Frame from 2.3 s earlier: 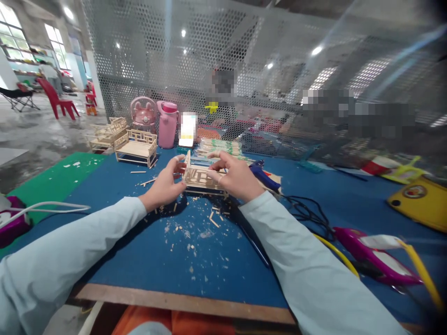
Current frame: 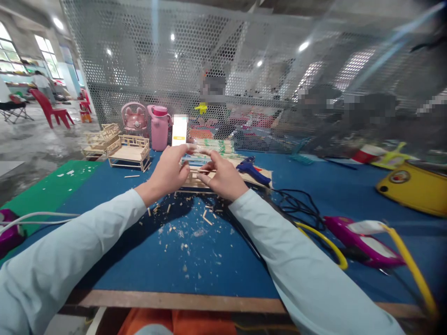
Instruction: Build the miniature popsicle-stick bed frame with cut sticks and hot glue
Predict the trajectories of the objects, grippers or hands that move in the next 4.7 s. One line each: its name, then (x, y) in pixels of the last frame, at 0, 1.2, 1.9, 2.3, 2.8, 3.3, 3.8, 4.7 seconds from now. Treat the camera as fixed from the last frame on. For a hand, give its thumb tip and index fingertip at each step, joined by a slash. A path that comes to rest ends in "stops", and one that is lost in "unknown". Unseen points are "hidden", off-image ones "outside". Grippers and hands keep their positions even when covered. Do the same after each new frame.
miniature stick bed frame with tall corner posts: (196, 180) (200, 177) (200, 177) (201, 178) (198, 179) (198, 179) (199, 171) (198, 174)
blue hot glue gun: (253, 171) (253, 171) (262, 160) (262, 163) (234, 183) (236, 180) (240, 174) (234, 172)
left hand: (186, 166)/(195, 153) (195, 198)/(198, 191) (167, 174)/(171, 173) (182, 178)/(177, 176) (180, 180)/(176, 179) (183, 185)/(176, 185) (183, 174)/(173, 189) (183, 180)/(171, 192)
right hand: (199, 175)/(197, 152) (248, 151)/(249, 140) (257, 160)/(260, 164) (250, 171)/(248, 172) (231, 192)/(228, 189) (233, 187)/(226, 182) (238, 182)/(230, 181) (232, 179)/(225, 180)

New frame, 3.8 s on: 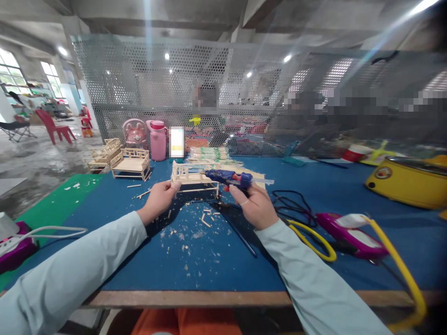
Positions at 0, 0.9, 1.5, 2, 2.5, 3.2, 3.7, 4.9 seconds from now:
blue hot glue gun: (231, 179) (226, 177) (226, 177) (226, 177) (226, 178) (225, 182) (225, 179) (246, 166)
right hand: (230, 186)/(224, 185) (225, 184)/(220, 184) (225, 184)/(220, 186) (225, 184)/(220, 179) (225, 184)/(221, 178) (225, 188)/(221, 185) (224, 186)/(221, 180) (239, 170)/(243, 163)

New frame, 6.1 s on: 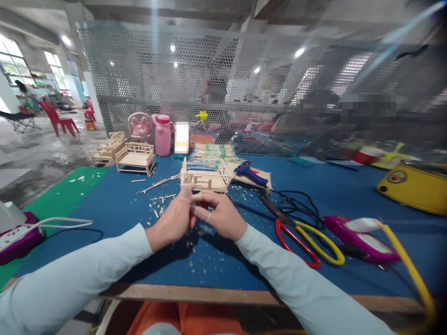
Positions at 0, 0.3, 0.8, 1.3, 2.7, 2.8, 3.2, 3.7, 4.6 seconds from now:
left hand: (191, 185)/(204, 201) (191, 186)/(203, 192) (193, 174)/(195, 172) (194, 170)/(188, 181) (198, 179)/(200, 188) (198, 179)/(199, 189) (191, 173)/(190, 186) (196, 179)/(196, 188) (195, 189)/(187, 174)
right hand: (191, 206)/(186, 207) (189, 203)/(191, 206) (221, 178)/(225, 174) (237, 170)/(239, 170) (208, 180)/(206, 178) (208, 179)/(206, 178) (216, 179)/(219, 171) (213, 177)/(214, 177) (208, 186)/(207, 184)

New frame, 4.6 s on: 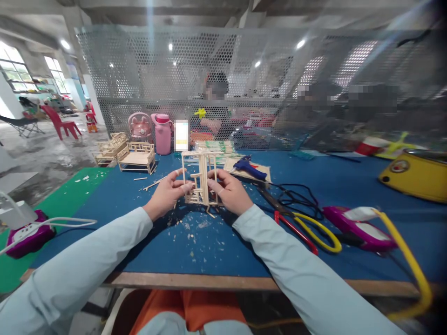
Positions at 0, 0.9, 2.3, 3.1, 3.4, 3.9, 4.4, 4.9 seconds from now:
left hand: (194, 184)/(187, 170) (193, 187)/(193, 189) (191, 187)/(191, 190) (185, 183)/(185, 171) (188, 191)/(186, 173) (185, 188)/(182, 171) (182, 185)/(180, 170) (173, 181)/(169, 161)
right hand: (207, 181)/(206, 180) (206, 181)/(206, 180) (210, 176)/(212, 179) (200, 209)/(214, 216) (227, 199)/(237, 208) (220, 180)/(223, 176) (219, 177)/(218, 169) (221, 185)/(221, 180)

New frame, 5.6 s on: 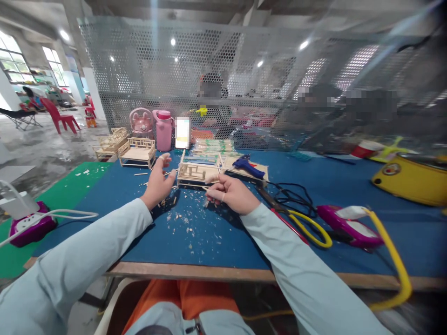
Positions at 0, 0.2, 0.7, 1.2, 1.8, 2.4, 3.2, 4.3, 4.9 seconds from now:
short cut wooden stick: hidden (202, 188) (200, 191) (200, 189) (199, 187) (194, 164) (196, 167) stops
left hand: (173, 171)/(169, 155) (188, 178)/(188, 169) (200, 189)/(199, 191) (192, 180)/(188, 181) (199, 183)/(193, 185) (188, 172)/(191, 150) (197, 174)/(204, 142) (200, 176)/(208, 152) (201, 174)/(207, 151)
right hand: (206, 194)/(207, 187) (204, 196)/(204, 185) (202, 199)/(202, 189) (208, 193)/(206, 197) (203, 189)/(201, 185) (202, 165)/(202, 166) (204, 168)/(204, 170) (200, 168)/(202, 162) (203, 171)/(199, 158)

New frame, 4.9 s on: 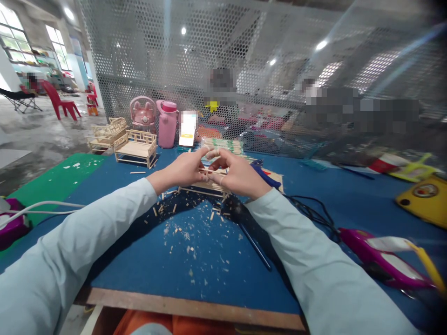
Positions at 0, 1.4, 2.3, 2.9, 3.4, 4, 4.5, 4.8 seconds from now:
shears with red and yellow handles: (350, 266) (350, 266) (350, 266) (350, 266) (350, 266) (350, 266) (319, 267) (298, 282)
short cut wooden stick: (205, 169) (206, 170) (216, 204) (226, 239) (225, 231) (219, 220) (213, 211) (220, 223)
left hand: (207, 179)/(216, 152) (205, 180)/(216, 155) (213, 179)/(210, 190) (225, 245)/(220, 245) (228, 242)/(230, 223) (219, 215)/(209, 222) (224, 216)/(216, 220) (228, 227)/(214, 238)
right hand: (210, 176)/(207, 161) (207, 176)/(205, 163) (212, 167)/(211, 154) (231, 246)/(228, 242) (230, 228)/(234, 218) (269, 233)/(271, 238) (300, 258)/(306, 235) (269, 263)/(260, 230)

